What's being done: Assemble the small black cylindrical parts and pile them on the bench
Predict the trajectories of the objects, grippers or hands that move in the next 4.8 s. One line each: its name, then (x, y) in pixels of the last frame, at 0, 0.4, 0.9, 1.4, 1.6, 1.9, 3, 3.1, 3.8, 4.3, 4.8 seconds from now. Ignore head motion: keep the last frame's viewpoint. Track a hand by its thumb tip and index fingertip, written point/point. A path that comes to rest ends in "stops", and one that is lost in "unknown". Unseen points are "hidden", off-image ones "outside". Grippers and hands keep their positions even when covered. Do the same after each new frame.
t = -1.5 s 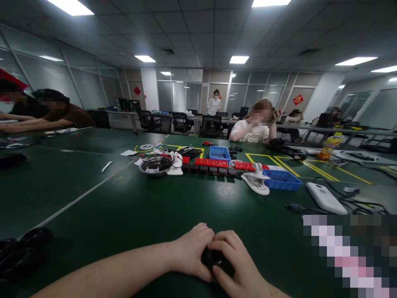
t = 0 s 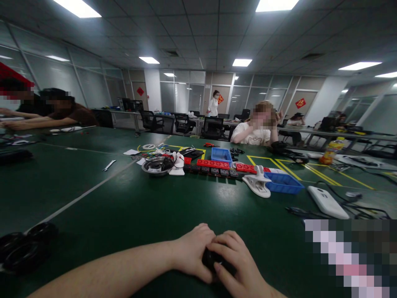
black threaded cylindrical body: (210, 259) (207, 259) (216, 257) (209, 254) (206, 252) (205, 253) (214, 256) (218, 256) (218, 262) (217, 252) (218, 265)
black ring nut: (220, 261) (214, 262) (219, 257) (219, 257) (213, 259) (211, 257) (216, 254) (218, 255) (223, 261) (220, 253) (224, 263)
left hand: (213, 283)/(217, 257) (211, 284)/(218, 263) (217, 296)/(222, 248) (215, 277)/(211, 252) (212, 281)/(213, 255) (213, 288)/(218, 251) (215, 292)/(224, 240) (217, 286)/(225, 224) (219, 278)/(229, 261) (229, 281)/(222, 245) (216, 273)/(234, 267)
right hand: (218, 263)/(206, 250) (221, 271)/(206, 263) (215, 272)/(213, 237) (219, 262)/(210, 248) (221, 269)/(208, 265) (217, 275)/(207, 262) (224, 256)/(217, 237) (229, 244)/(223, 229) (216, 282)/(216, 260) (211, 271)/(219, 252) (216, 282)/(216, 259)

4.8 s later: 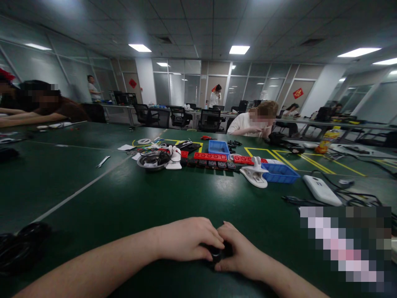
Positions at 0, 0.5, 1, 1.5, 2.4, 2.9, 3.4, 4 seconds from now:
black threaded cylindrical body: (216, 256) (214, 245) (216, 255) (213, 246) (214, 253) (212, 247) (214, 247) (212, 243)
black ring nut: (222, 252) (218, 246) (222, 255) (218, 249) (220, 253) (218, 247) stops
left hand: (215, 264)/(232, 257) (223, 267)/(212, 237) (212, 258)/(231, 258) (220, 269)/(213, 242) (210, 260)/(228, 250) (216, 269)/(213, 240) (224, 267)/(205, 241) (224, 265)/(221, 223)
right hand: (214, 271)/(214, 249) (212, 260)/(218, 248) (217, 274)/(211, 252) (212, 268)/(213, 247) (212, 273)/(208, 249) (211, 269)/(214, 246) (215, 265)/(220, 249) (208, 270)/(217, 244)

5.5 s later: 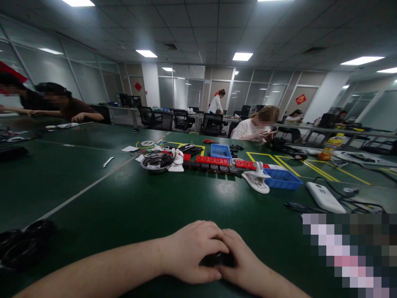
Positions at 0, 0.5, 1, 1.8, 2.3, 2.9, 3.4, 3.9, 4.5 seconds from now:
black threaded cylindrical body: (216, 259) (217, 253) (216, 249) (217, 251) (221, 250) (219, 256) (218, 250) stops
black ring nut: (223, 259) (222, 254) (219, 250) (222, 253) (224, 251) (224, 255) (222, 252) stops
left hand: (218, 279)/(229, 254) (216, 267)/(228, 250) (227, 274)/(218, 239) (217, 265)/(227, 248) (228, 270)/(219, 245) (216, 263)/(234, 259) (224, 270)/(215, 245) (224, 265)/(231, 237) (217, 264)/(230, 245)
right hand: (217, 271)/(210, 246) (214, 270)/(216, 250) (208, 269)/(212, 243) (213, 268)/(217, 249) (211, 265)/(218, 246) (218, 276)/(207, 244) (215, 263)/(215, 249) (217, 266)/(212, 242) (215, 269)/(215, 248)

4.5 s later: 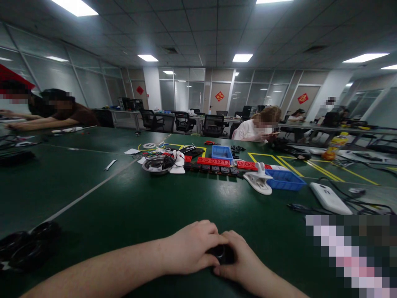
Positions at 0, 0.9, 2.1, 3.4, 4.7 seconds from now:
left hand: (219, 267)/(231, 248) (211, 253)/(233, 252) (220, 265)/(230, 253) (213, 267)/(230, 262) (211, 262)/(232, 257)
right hand: (217, 271)/(216, 251) (218, 279)/(211, 250) (217, 282)/(211, 250) (216, 281)/(212, 256) (213, 276)/(214, 255)

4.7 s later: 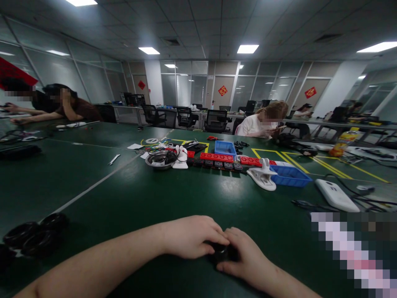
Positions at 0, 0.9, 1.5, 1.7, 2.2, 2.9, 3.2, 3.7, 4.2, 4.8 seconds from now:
black threaded cylindrical body: (220, 252) (221, 245) (223, 252) (221, 247) (221, 244) (220, 242) (214, 241) (212, 225) (210, 225) (207, 225)
black ring nut: (227, 253) (225, 248) (228, 252) (227, 249) (224, 245) (223, 244) (231, 239) (237, 228) stops
left hand: (216, 255)/(237, 251) (231, 268)/(235, 239) (220, 259)/(240, 253) (222, 262)/(232, 244) (235, 268)/(221, 233) (221, 268)/(221, 235) (221, 264)/(220, 236) (218, 248)/(216, 211) unknown
right hand: (217, 269)/(217, 249) (219, 265)/(216, 243) (219, 270)/(217, 250) (218, 267)/(216, 244) (214, 267)/(221, 243) (215, 258)/(213, 228) (224, 246)/(223, 226) (234, 232)/(235, 227) (235, 229)/(230, 217) (212, 232)/(206, 206)

